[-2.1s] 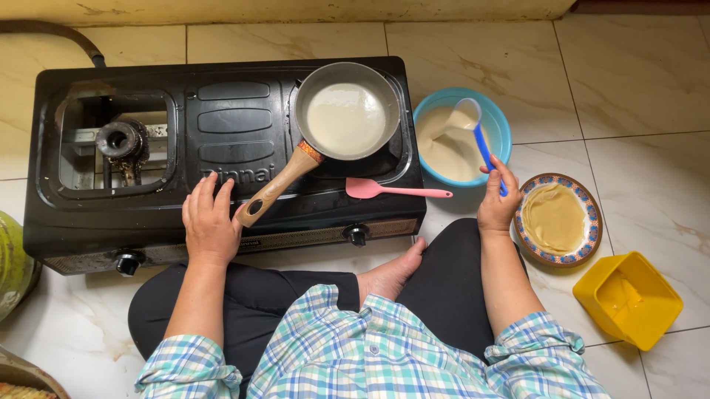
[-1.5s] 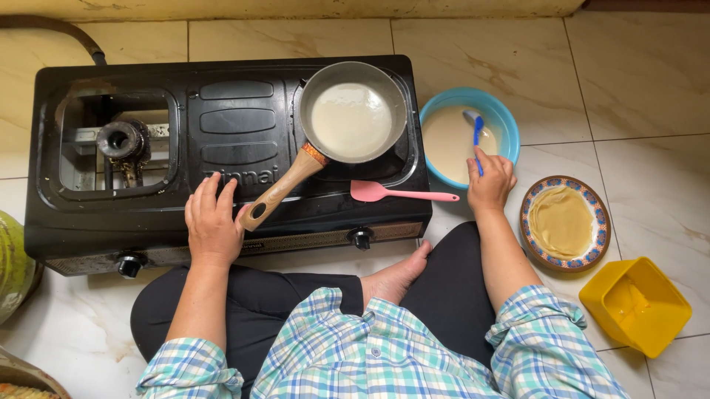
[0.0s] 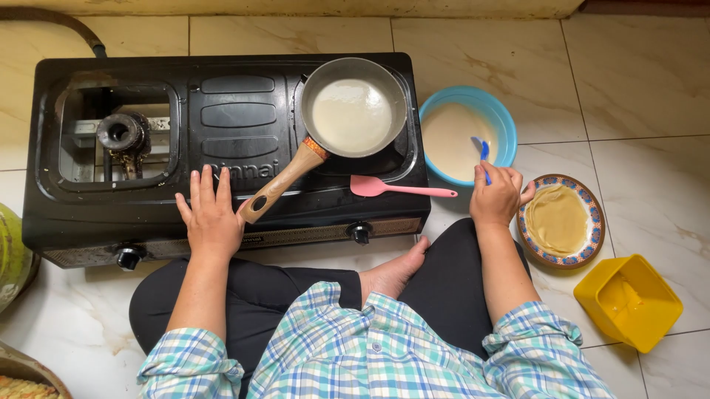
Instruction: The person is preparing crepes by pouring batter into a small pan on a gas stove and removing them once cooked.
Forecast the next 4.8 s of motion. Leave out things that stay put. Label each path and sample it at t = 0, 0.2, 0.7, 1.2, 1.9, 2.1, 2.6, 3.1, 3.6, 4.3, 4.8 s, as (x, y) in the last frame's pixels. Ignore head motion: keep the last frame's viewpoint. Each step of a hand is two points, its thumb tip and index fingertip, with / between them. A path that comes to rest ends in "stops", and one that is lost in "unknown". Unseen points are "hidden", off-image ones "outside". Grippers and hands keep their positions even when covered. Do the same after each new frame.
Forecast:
blue plastic ladle: (485, 156) (471, 169) (453, 140) (484, 161) (444, 133) (461, 127) (467, 165) (445, 135) (488, 151) (460, 162) (512, 128)
right hand: (475, 164)/(481, 164) (478, 167)/(478, 171) (453, 153)/(455, 148) (472, 169)/(478, 167) (448, 140)/(449, 137) (463, 136)/(466, 132) (464, 173)/(466, 172) (451, 143)/(452, 139) (491, 160)/(491, 156) (509, 171)/(492, 167) (545, 153)/(541, 143)

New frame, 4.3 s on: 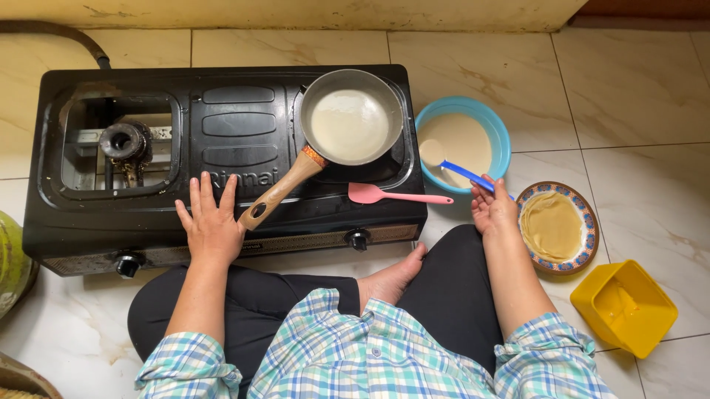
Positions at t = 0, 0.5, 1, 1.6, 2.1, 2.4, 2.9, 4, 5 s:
blue plastic ladle: (457, 170) (508, 136) (498, 148) (469, 171) (503, 152) (492, 158) (448, 177) (473, 181) (477, 155)
right hand: (505, 179)/(488, 174) (540, 161)/(537, 150) (499, 170)/(503, 159) (520, 182)/(503, 177) (507, 175)/(510, 166) (485, 176)/(490, 167) (458, 192)/(456, 186) (466, 190)/(468, 188) (468, 166)/(471, 163)

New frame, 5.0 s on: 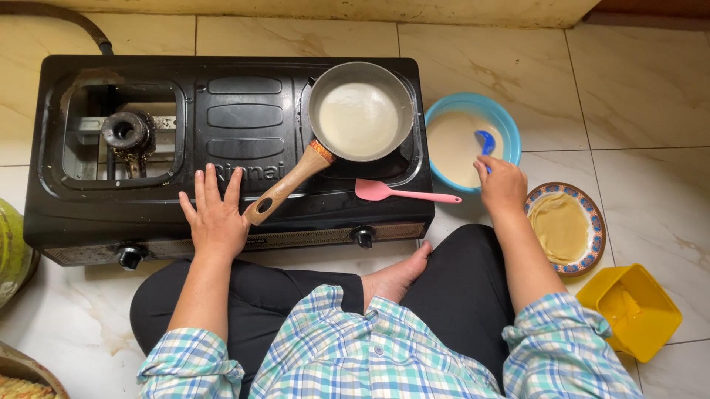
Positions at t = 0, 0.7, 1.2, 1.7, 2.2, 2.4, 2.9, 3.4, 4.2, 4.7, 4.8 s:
blue plastic ladle: (486, 152) (448, 158) (477, 141) (476, 183) (449, 149) (457, 137) (494, 162) (456, 172) (490, 157) (454, 170) (447, 161)
right hand: (476, 163)/(479, 161) (457, 164)/(455, 161) (472, 158)/(473, 154) (480, 200)/(478, 193) (457, 158)/(455, 154) (464, 149)/(463, 144) (490, 172)/(490, 170) (469, 171)/(466, 171) (483, 168)/(485, 166) (464, 172)/(460, 171) (457, 166)/(454, 164)

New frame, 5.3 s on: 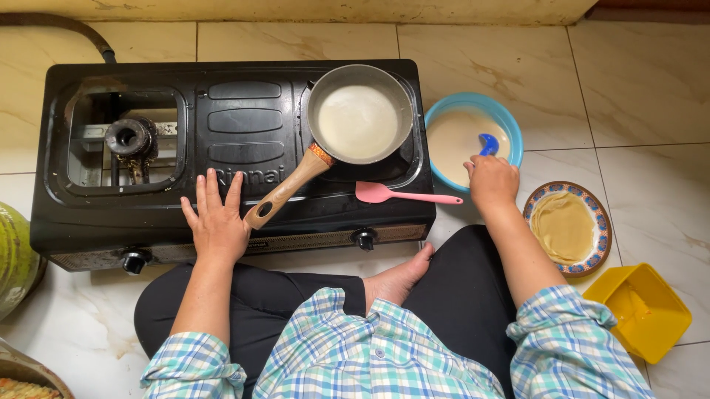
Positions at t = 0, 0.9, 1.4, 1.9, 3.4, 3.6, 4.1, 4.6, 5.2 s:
blue plastic ladle: (486, 151) (455, 138) (479, 171) (446, 151) (466, 135) (456, 144) (463, 185) (451, 145) (481, 170)
right hand: (468, 165)/(471, 162) (451, 155)/(451, 149) (466, 178)/(469, 179) (446, 166)/(445, 159) (460, 157)/(460, 149) (456, 168)/(453, 159) (475, 198)/(468, 193) (454, 163)/(450, 157) (465, 182)/(468, 181)

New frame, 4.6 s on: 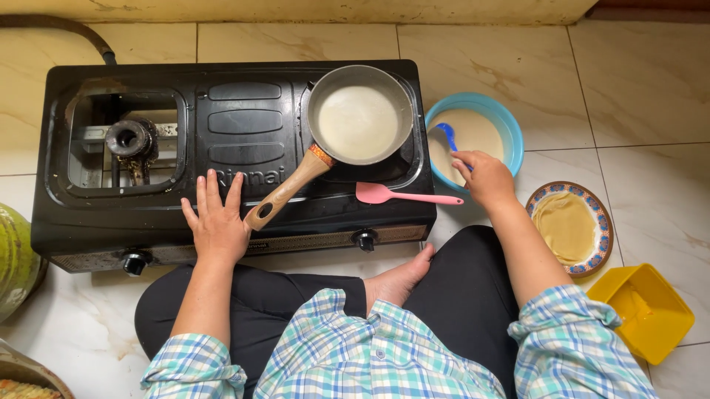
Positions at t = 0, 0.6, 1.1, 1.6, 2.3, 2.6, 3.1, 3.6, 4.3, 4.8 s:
blue plastic ladle: (453, 145) (483, 170) (462, 161) (506, 140) (501, 143) (491, 158) (484, 165) (523, 142) (484, 168) (475, 167)
right hand: (456, 164)/(452, 158) (467, 183)/(470, 181) (505, 167)/(491, 164) (547, 168)/(536, 160) (503, 177)/(505, 163) (511, 174)/(508, 166) (535, 184)/(518, 178) (521, 185)/(521, 171) (506, 177)/(497, 173) (530, 181)/(511, 178)

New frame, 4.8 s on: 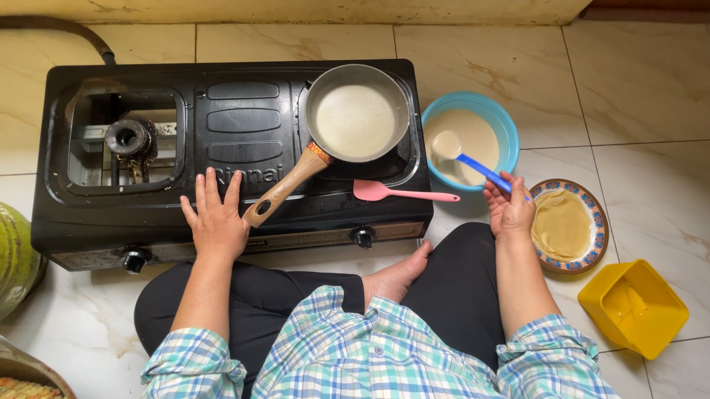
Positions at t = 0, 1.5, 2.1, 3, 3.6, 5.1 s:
blue plastic ladle: (470, 163) (460, 174) (487, 140) (458, 155) (495, 142) (498, 141)
right hand: (525, 176)/(506, 173) (517, 179)/(491, 182) (484, 173)/(483, 168) (495, 164)/(487, 160) (515, 172)/(509, 163) (522, 174)/(515, 165)

